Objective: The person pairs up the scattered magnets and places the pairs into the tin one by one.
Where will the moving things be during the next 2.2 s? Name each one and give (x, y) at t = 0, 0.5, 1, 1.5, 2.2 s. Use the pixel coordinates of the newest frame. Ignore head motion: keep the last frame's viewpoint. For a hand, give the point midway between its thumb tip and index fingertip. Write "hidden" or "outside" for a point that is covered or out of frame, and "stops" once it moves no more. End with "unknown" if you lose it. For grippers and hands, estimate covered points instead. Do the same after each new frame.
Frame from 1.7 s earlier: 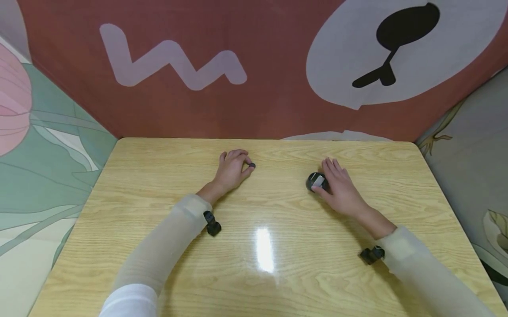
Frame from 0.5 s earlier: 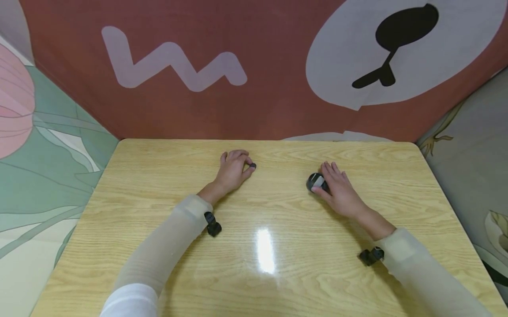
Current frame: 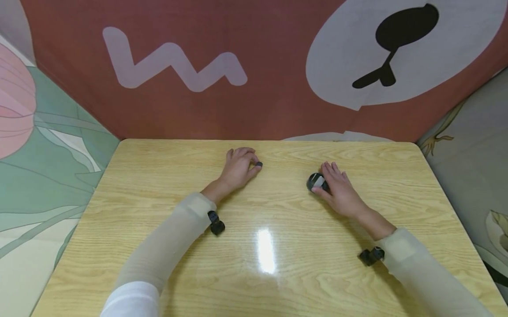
small dark magnet pair: (260, 164) (272, 163) (288, 163) (305, 168) (317, 176)
left hand: (261, 166) (274, 163) (291, 165) (307, 170) (320, 178)

